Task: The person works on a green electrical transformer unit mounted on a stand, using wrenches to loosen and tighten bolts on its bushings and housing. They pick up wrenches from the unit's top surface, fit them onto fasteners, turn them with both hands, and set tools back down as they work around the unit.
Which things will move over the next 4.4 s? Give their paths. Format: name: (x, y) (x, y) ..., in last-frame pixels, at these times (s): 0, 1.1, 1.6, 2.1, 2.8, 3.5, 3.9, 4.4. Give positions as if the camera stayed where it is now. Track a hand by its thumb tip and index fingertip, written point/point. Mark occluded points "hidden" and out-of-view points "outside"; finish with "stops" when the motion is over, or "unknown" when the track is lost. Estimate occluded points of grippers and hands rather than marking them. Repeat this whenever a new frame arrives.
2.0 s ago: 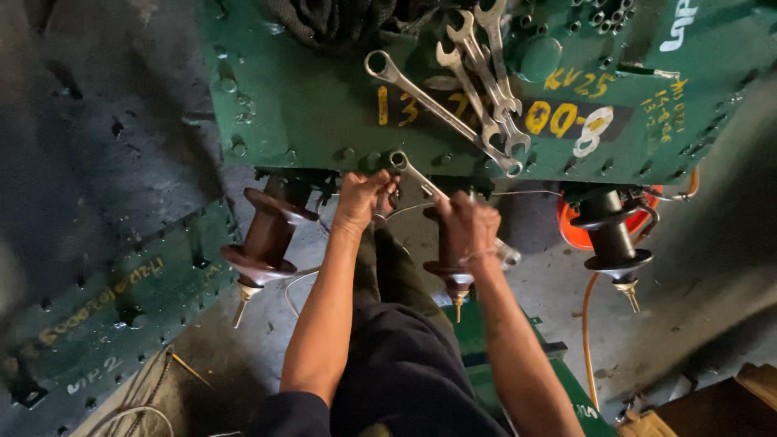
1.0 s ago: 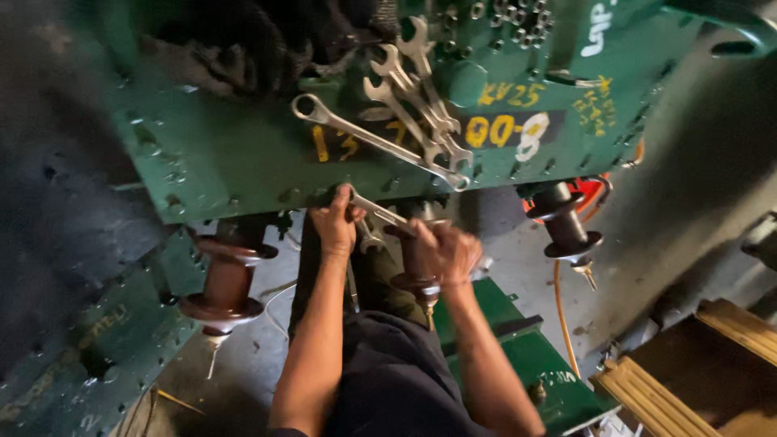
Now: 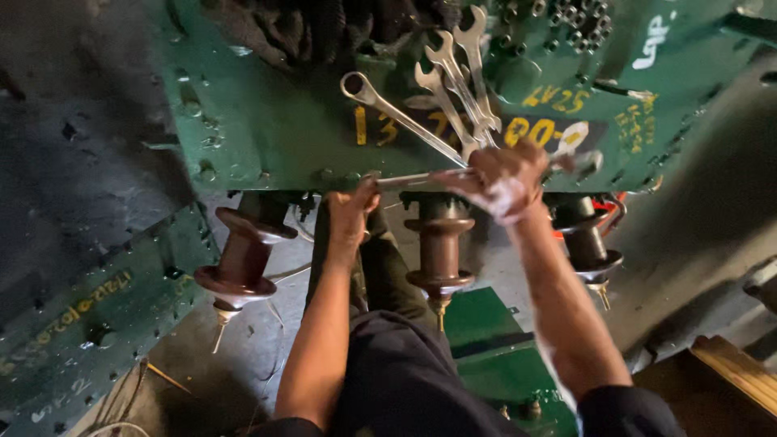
long double ring wrench: (476, 174) (490, 204) (386, 247) (403, 241) (411, 234) (436, 186) (351, 131) (354, 126)
small open-end wrench: hidden hidden (396, 216) (381, 220) (394, 213) (407, 205) hidden hidden
left hand: (373, 179)/(367, 182) (368, 185)/(371, 182) (385, 193)/(388, 189) (379, 196)/(377, 176) (398, 202)/(396, 188) (401, 180)/(400, 170) (383, 149)/(393, 132) (403, 173)/(402, 161)
right hand: (446, 195)/(483, 194) (481, 206)/(484, 189) (390, 235)/(380, 255) (405, 232)/(400, 262) (414, 235)/(409, 260) (406, 196)/(432, 191) (332, 131)/(361, 135) (337, 131)/(364, 128)

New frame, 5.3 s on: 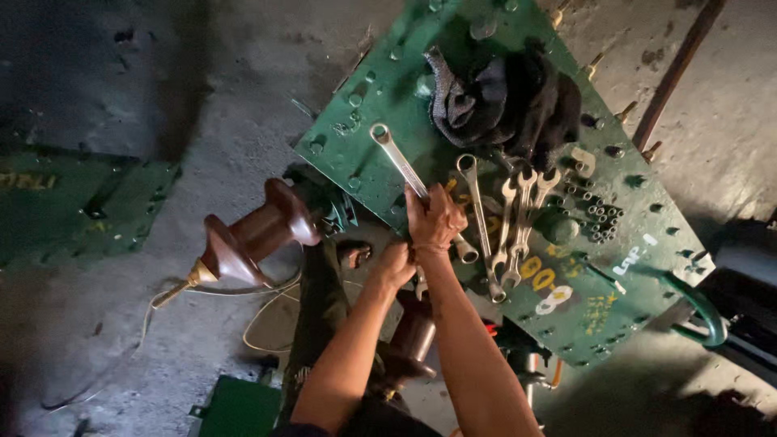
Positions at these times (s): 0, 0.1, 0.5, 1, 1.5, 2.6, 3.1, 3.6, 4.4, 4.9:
small open-end wrench: (418, 274) (417, 273) (416, 268) (410, 261) (407, 260) (399, 265) (402, 266) (404, 267) (401, 272) (397, 267)
left hand: (421, 227)/(433, 220) (423, 230)/(434, 220) (421, 223)/(432, 221) (420, 224)/(430, 216) (418, 219)/(429, 212) (416, 227)/(422, 220) (412, 234)/(416, 229) (407, 248)/(408, 240) (408, 240)/(405, 228) (397, 253)/(396, 250)

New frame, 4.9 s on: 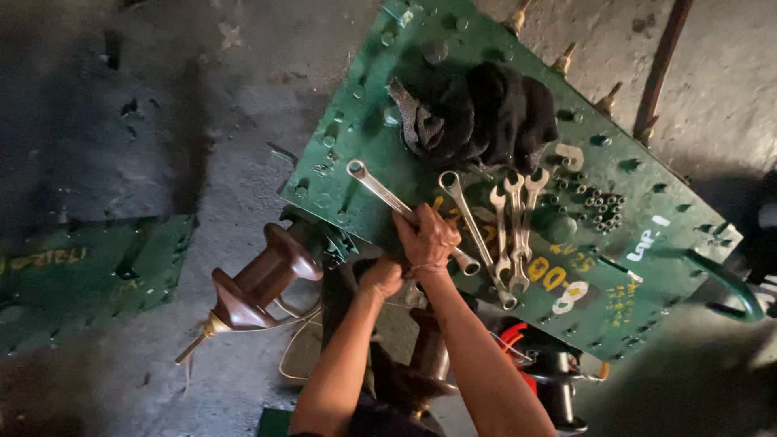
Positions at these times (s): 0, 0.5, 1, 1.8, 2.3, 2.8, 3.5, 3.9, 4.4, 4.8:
long double ring wrench: (413, 217) (406, 219) (407, 218) (404, 220) (402, 219) (402, 220) (558, 339) (503, 376) (460, 365) (447, 351)
small open-end wrench: (412, 284) (408, 289) (410, 289) hidden hidden hidden (547, 211) (431, 279) (397, 301) (388, 292)
left hand: (409, 271)/(408, 268) (416, 276)/(406, 274) (414, 238)/(423, 231) (414, 256)/(408, 246) (413, 246)/(422, 236) (415, 247)/(420, 243) (534, 209)/(563, 199) (440, 270)/(438, 276) (399, 269)/(399, 267) (397, 267)/(402, 261)
right hand: (396, 213)/(417, 222) (391, 223)/(412, 227) (389, 215)/(412, 219) (384, 216)/(408, 221) (386, 216)/(411, 226) (384, 218)/(409, 225) (552, 325)/(535, 332) (507, 375)/(488, 389) (466, 362)/(455, 384) (451, 349)/(441, 370)

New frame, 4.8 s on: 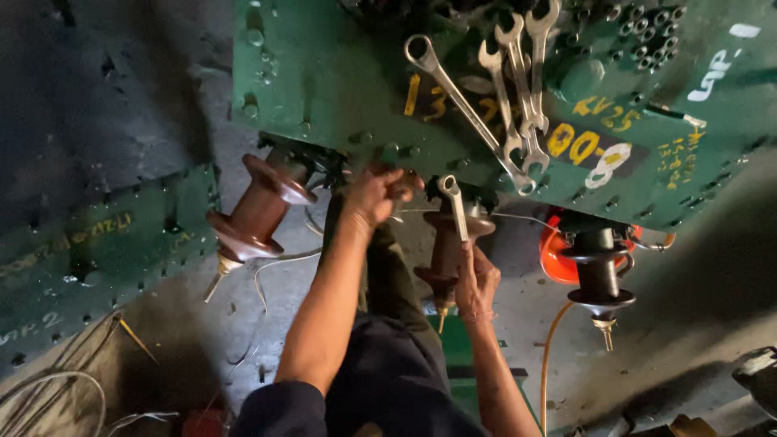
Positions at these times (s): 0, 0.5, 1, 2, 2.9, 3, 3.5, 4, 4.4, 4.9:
long double ring wrench: (466, 246) (470, 251) (461, 257) (468, 178) (400, 214) (410, 211) (435, 199) (426, 206) (413, 183) (363, 121)
small open-end wrench: (396, 198) (425, 197) (402, 223) hidden hidden (382, 199) (372, 193) (362, 188) hidden hidden
left hand: (400, 169)/(405, 162) (409, 150)/(406, 159) (407, 183)/(410, 181) (383, 148)/(385, 145) (405, 167)/(406, 160) (403, 163)/(404, 156) (383, 146)/(382, 138) (385, 154)/(385, 144) (400, 157)/(403, 148) (398, 130)/(405, 122)
right hand: (469, 244)/(463, 265) (471, 248)/(464, 270) (461, 253)/(453, 266) (453, 187)/(471, 192) (395, 223)/(396, 203) (405, 222)/(404, 200) (423, 188)/(440, 214) (416, 194)/(427, 217) (395, 185)/(420, 197) (354, 132)/(380, 132)

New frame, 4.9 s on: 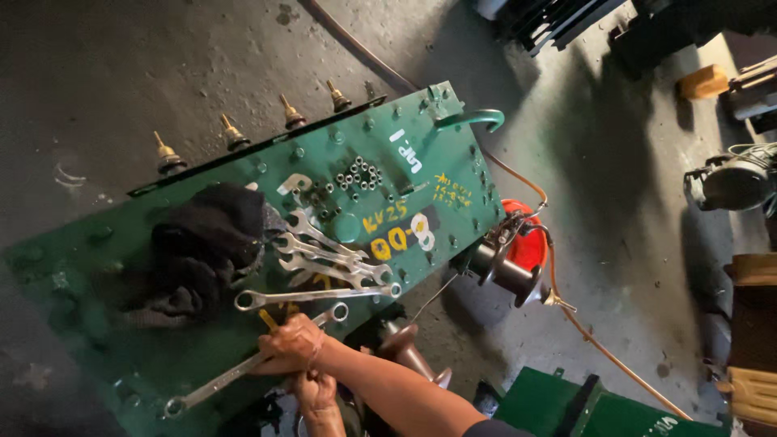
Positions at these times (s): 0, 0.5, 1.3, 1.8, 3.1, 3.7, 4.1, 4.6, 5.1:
long double ring wrench: (259, 359) (264, 368) (256, 358) (258, 358) (367, 386) (380, 379) (382, 349) (373, 357) (365, 367)
small open-end wrench: hidden hidden hidden hidden (349, 385) (319, 388) (302, 390) (326, 392) (354, 394)
left hand: (292, 336)/(293, 324) (304, 346)/(305, 335) (274, 333)/(274, 321) (280, 343)/(282, 329) (345, 357)/(341, 348) (350, 365)/(339, 352) (321, 353)/(316, 355) (313, 341)/(310, 340) (288, 339)/(296, 333)
right hand: (259, 372)/(277, 353) (264, 378)/(283, 356) (254, 371)/(269, 347) (253, 370)/(269, 347) (366, 387)/(375, 411) (383, 378)/(401, 389) (373, 353)/(406, 351) (356, 353)/(390, 358) (352, 364)/(361, 349)

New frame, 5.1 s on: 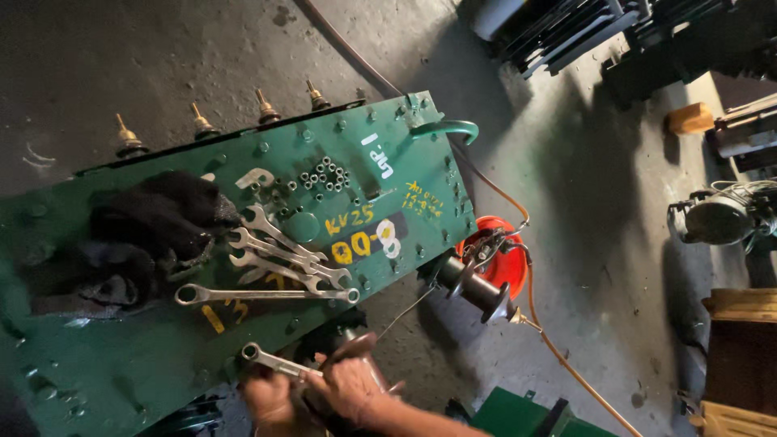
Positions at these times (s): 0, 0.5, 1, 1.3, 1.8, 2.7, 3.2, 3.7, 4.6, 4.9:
long double ring wrench: (318, 379) (317, 371) (327, 361) (348, 306) (220, 339) (214, 359) (206, 363) stops
small open-end wrench: (306, 407) (287, 402) (268, 398) (257, 395) hidden hidden hidden hidden hidden hidden
left hand: (243, 344)/(253, 338) (272, 347)/(266, 338) (265, 356)/(260, 344) (244, 353)/(242, 346) (283, 321)/(277, 310) (247, 338)/(257, 321) (241, 350)/(253, 326) (267, 346)/(254, 338) (256, 350)/(248, 347) (256, 358)/(250, 356)
right hand: (303, 375)/(318, 360) (302, 372)/(324, 366) (322, 366)/(341, 361) (333, 315)/(352, 305) (211, 347)/(235, 333) (208, 357)/(234, 348) (193, 368)/(226, 354) stops

